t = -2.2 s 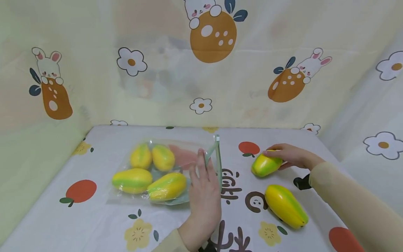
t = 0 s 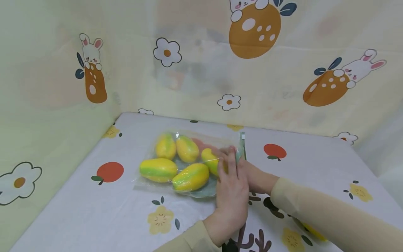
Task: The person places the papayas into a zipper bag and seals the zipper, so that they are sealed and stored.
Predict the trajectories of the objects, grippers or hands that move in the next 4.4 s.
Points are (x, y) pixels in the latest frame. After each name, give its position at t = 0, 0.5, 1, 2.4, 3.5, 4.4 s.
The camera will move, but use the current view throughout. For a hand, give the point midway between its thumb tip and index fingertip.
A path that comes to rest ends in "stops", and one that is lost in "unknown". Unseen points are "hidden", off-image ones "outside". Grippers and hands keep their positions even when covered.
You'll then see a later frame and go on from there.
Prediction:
yellow-green papaya: (211, 156) (206, 149) (201, 148) (206, 151) stops
yellow-green papaya: (314, 232) (314, 232) (314, 232) (314, 232) (328, 220) (325, 219)

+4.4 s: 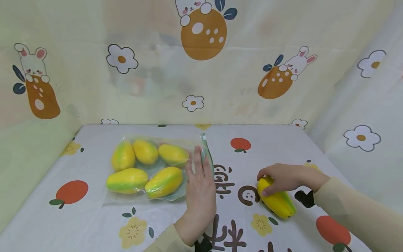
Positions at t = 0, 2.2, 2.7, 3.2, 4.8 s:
yellow-green papaya: (276, 198) hidden hidden hidden (217, 156)
left hand: (212, 169) (212, 167) (214, 171) (213, 167) (231, 165)

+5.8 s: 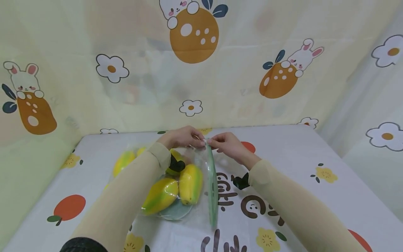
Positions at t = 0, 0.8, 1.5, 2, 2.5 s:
clear plastic zipper bag: (167, 182) (168, 181) (172, 177) (173, 176) hidden
left hand: (211, 145) (211, 141) (211, 135) (210, 134) unknown
right hand: (214, 142) (215, 149) (221, 168) (227, 186) unknown

